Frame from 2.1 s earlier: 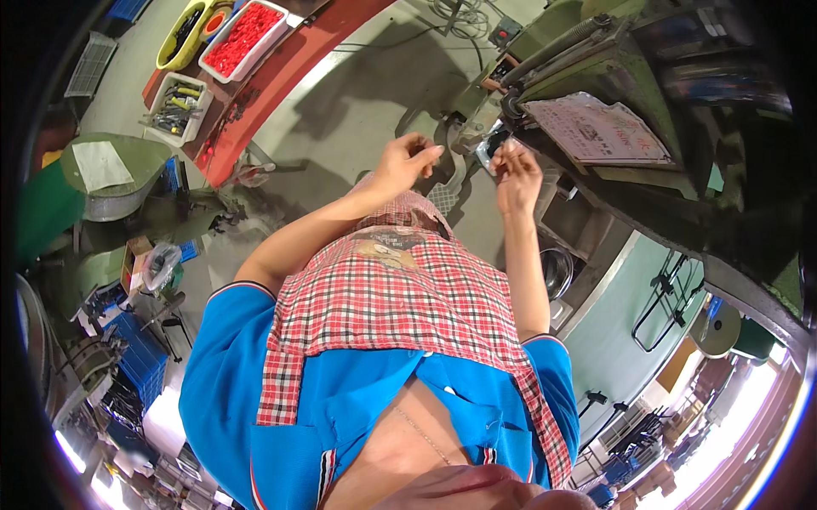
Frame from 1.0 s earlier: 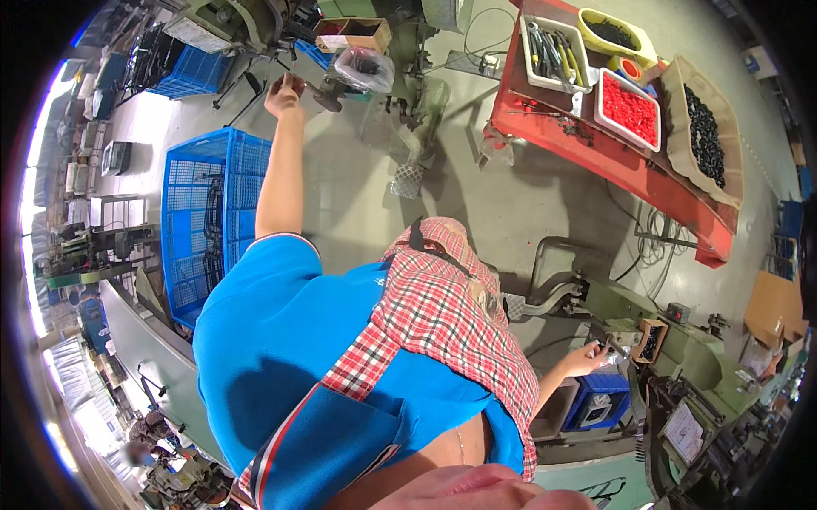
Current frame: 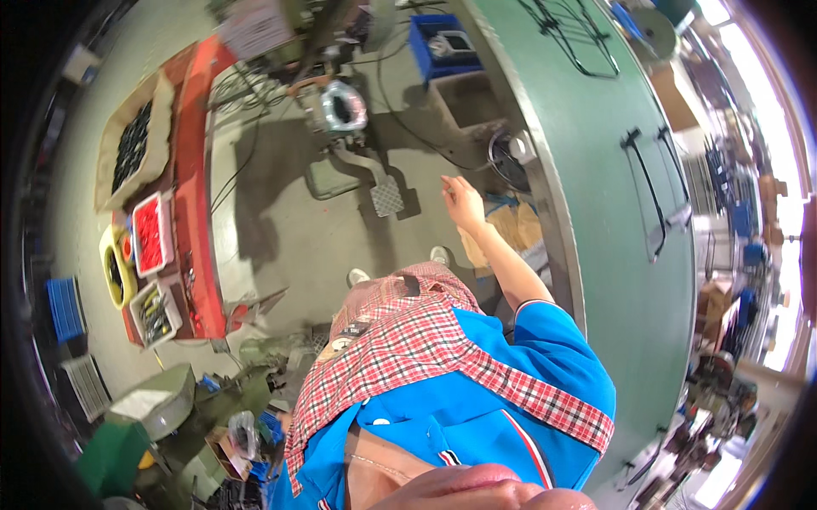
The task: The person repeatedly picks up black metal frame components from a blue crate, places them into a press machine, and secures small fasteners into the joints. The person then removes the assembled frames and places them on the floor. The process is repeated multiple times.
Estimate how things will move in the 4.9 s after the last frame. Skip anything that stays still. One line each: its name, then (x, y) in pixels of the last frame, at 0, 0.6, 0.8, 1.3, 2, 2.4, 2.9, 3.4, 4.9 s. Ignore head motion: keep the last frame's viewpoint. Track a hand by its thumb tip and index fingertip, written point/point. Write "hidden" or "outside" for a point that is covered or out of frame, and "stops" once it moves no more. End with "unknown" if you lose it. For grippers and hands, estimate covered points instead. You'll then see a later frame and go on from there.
black metal frame with T-shaped plastic ends: (661, 198) (661, 198) (658, 181) (457, 465) (389, 485) (378, 493) (365, 509) outside (272, 499)
black U-shaped tube frame: hidden hidden hidden hidden (426, 491) (416, 479) outside outside (296, 498)
left hand: (290, 384)/(294, 384) (360, 327)/(362, 335) (383, 344)/(389, 353) (411, 397)/(412, 392) (410, 485)/(409, 480) (391, 483)/(397, 479) outside outside (289, 497)/(293, 492)
right hand: (450, 193)/(447, 179) (630, 190)/(647, 189) (620, 182)/(625, 191) (510, 324)/(523, 310) (378, 440)/(376, 431) (381, 449)/(385, 442) (357, 458)/(359, 449) (357, 484)/(351, 479) (269, 467)/(255, 461)

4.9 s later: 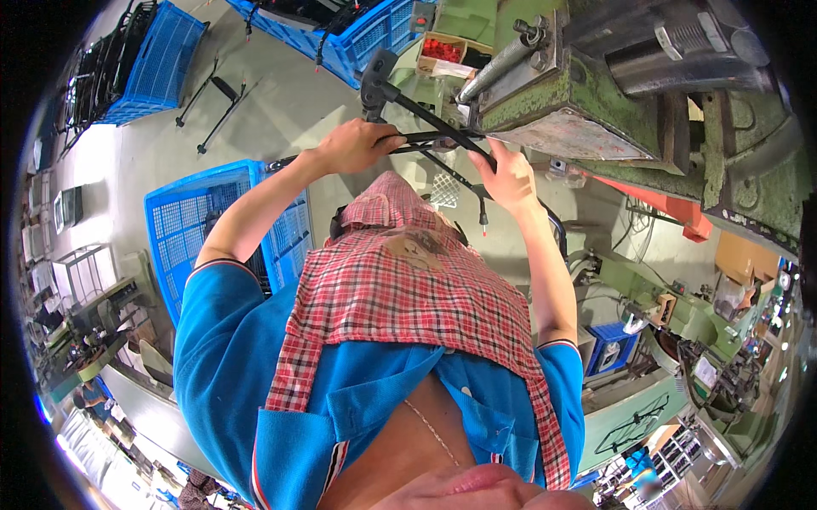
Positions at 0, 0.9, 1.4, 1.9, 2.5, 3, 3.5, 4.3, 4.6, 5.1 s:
black U-shaped tube frame: (383, 147) (367, 156) (424, 141) (383, 150) (384, 157) (374, 159) (383, 139) stops
small black plastic spacer: hidden hidden hidden (494, 64) (459, 128) hidden hidden hidden hidden hidden
left hand: (399, 143)/(392, 144) (419, 82)/(415, 77) (476, 72)/(485, 77) (478, 76)/(476, 66) (461, 141)/(456, 123) (433, 145)/(440, 111) (448, 128)/(449, 112) (448, 131)/(459, 116) (458, 107)/(460, 98) (454, 59)/(458, 59)
right hand: (474, 155)/(488, 137) (471, 166)/(478, 130) (468, 172)/(475, 139) (467, 169)/(475, 136) (464, 163)/(476, 130) (465, 168)/(487, 136) (491, 177)/(496, 181) (496, 173)/(503, 177) (494, 179)/(501, 178) (493, 184)/(500, 181)

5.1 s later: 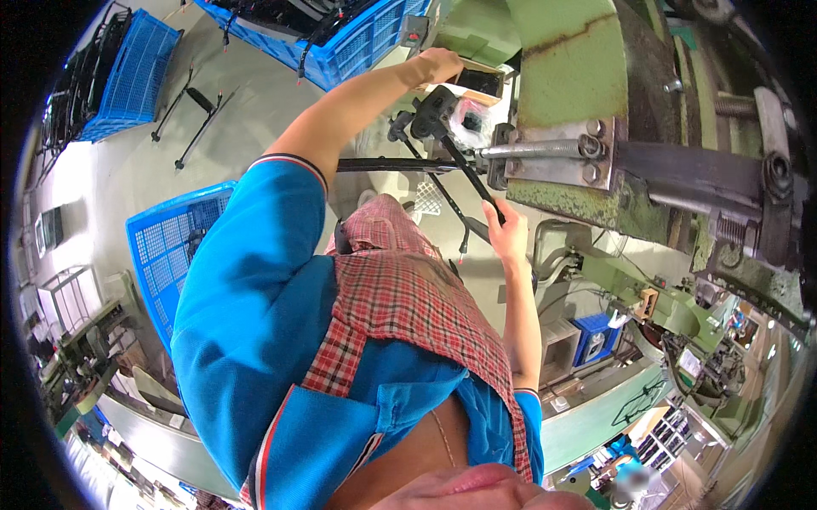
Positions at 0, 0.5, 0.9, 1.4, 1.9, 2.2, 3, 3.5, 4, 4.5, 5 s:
black metal frame with T-shaped plastic ends: (471, 185) (474, 188) (469, 181) (467, 180) (471, 181) (472, 188) (471, 187) (470, 187) (474, 212) (572, 336) (652, 395)
black U-shaped tube frame: (389, 164) (389, 164) (389, 164) (384, 184) (356, 188) (356, 188) (383, 176) (385, 179) (400, 199) (536, 339) (585, 376)
small red plastic washer: hidden hidden (418, 39) hidden hidden hidden (465, 158) (464, 172) (464, 188) (562, 296) hidden
left hand: (444, 73)/(447, 72) (434, 68)/(441, 67) (415, 52)/(410, 44) (372, 167)/(360, 164) (455, 170)/(449, 157) (472, 172)/(466, 157) (381, 178)/(388, 164) (384, 180)/(389, 166) (380, 206)/(381, 193) (493, 295)/(488, 289) (605, 305)/(600, 313)
right hand: (487, 205)/(493, 200) (486, 202)/(490, 204) (481, 202)/(487, 199) (478, 200)/(483, 195) (482, 200)/(485, 193) (482, 200)/(486, 193) (481, 201)/(486, 197) (482, 202)/(485, 200) (482, 235)/(487, 223) (571, 360)/(579, 360) (617, 368)/(627, 362)

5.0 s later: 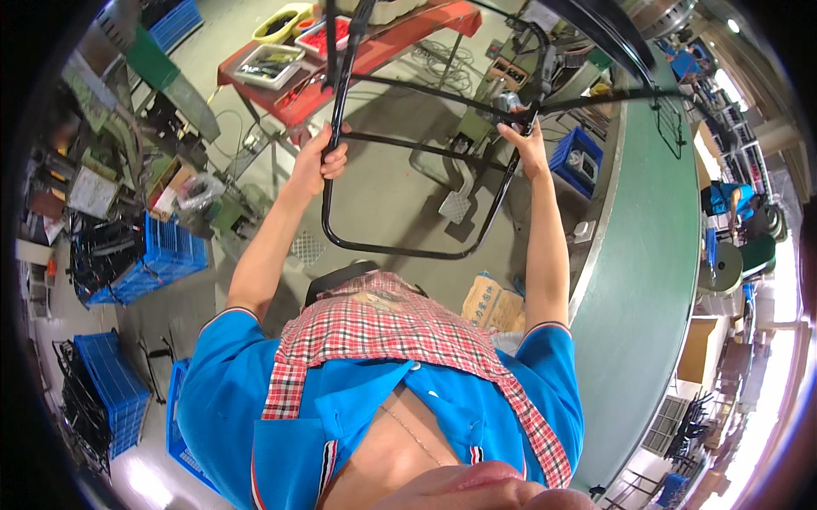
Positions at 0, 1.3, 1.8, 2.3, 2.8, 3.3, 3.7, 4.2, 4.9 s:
black metal frame with T-shaped plastic ends: (562, 76) (506, 113) (503, 121) (498, 143) (497, 120) (500, 121) (502, 123) (505, 115) (506, 116)
black U-shaped tube frame: (415, 172) (465, 68) (463, 78) (457, 111) (468, 90) (474, 85) (473, 82) (458, 60) (455, 57)
left hand: (325, 123)/(348, 131) (486, 82)/(484, 73) (487, 91)/(489, 87) (502, 84)/(503, 84) (494, 86)/(498, 89) (494, 87)/(497, 90) (506, 80)/(508, 79) (506, 91)/(508, 84) (487, 92)/(501, 82)
right hand: (502, 126)/(515, 111) (508, 105)/(517, 101) (507, 110)/(513, 107) (529, 144)/(524, 137) (501, 120)/(509, 118) (503, 114)/(511, 112) (505, 116)/(516, 115) (499, 100)/(510, 100) (503, 97)/(512, 100)

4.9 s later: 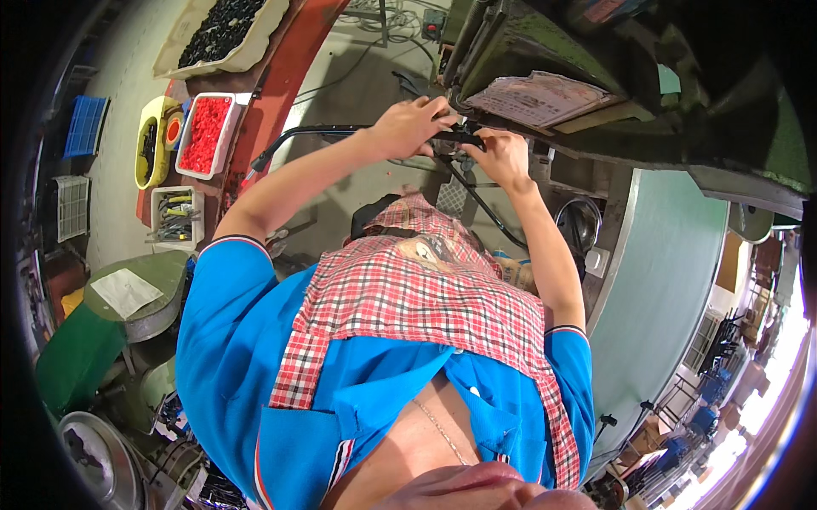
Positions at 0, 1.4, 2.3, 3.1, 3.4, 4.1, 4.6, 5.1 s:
black metal frame with T-shaped plastic ends: (475, 181) (498, 175) (480, 169) (483, 166) (483, 165) (556, 310) (691, 243) (691, 243)
black U-shaped tube frame: (364, 135) (356, 111) (382, 132) (387, 132) (387, 132) (459, 260) (695, 199) (695, 199)
left hand: (436, 147)/(453, 119) (423, 122)/(460, 117) (407, 128)/(418, 113) (405, 133)/(413, 118) (406, 130)/(412, 116) (497, 297)/(509, 277) (655, 282)/(674, 284) (381, 233)/(380, 221)
right hand: (464, 144)/(479, 138) (468, 132)/(469, 112) (486, 160)/(496, 133) (483, 165)/(495, 133) (484, 161)/(496, 125) (589, 354)/(605, 336) (653, 275)/(664, 254) (477, 136)/(475, 129)

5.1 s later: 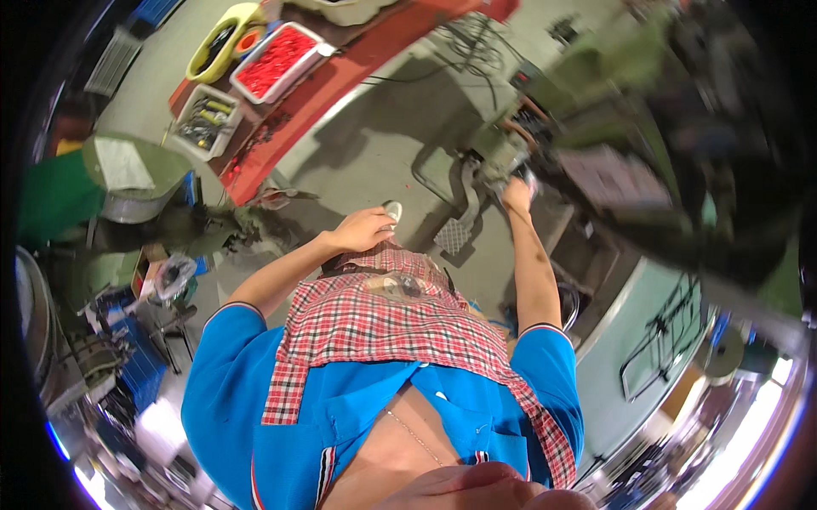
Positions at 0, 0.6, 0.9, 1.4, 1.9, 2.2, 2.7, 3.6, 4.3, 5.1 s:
black metal frame with T-shaped plastic ends: (558, 491) (558, 491) (558, 491) (558, 491) (558, 491) (558, 491) (558, 491) (558, 491) (598, 450) (259, 504)
left hand: (390, 234)/(394, 224) (398, 189)/(400, 182) (482, 209)/(485, 199) (379, 197)/(378, 192) (200, 299)/(202, 298) (158, 341)/(161, 341) (163, 333)/(160, 338) (332, 225)/(333, 224) (342, 319)/(337, 323) (301, 405)/(303, 402)
right hand: (507, 188)/(508, 181) (510, 189)/(510, 190) (484, 209)/(479, 212) (503, 185)/(511, 187) (516, 176)/(527, 173) (532, 170)/(536, 170) (551, 163)/(543, 160) (543, 331)/(558, 326) (575, 436)/(575, 443) (357, 405)/(371, 400)

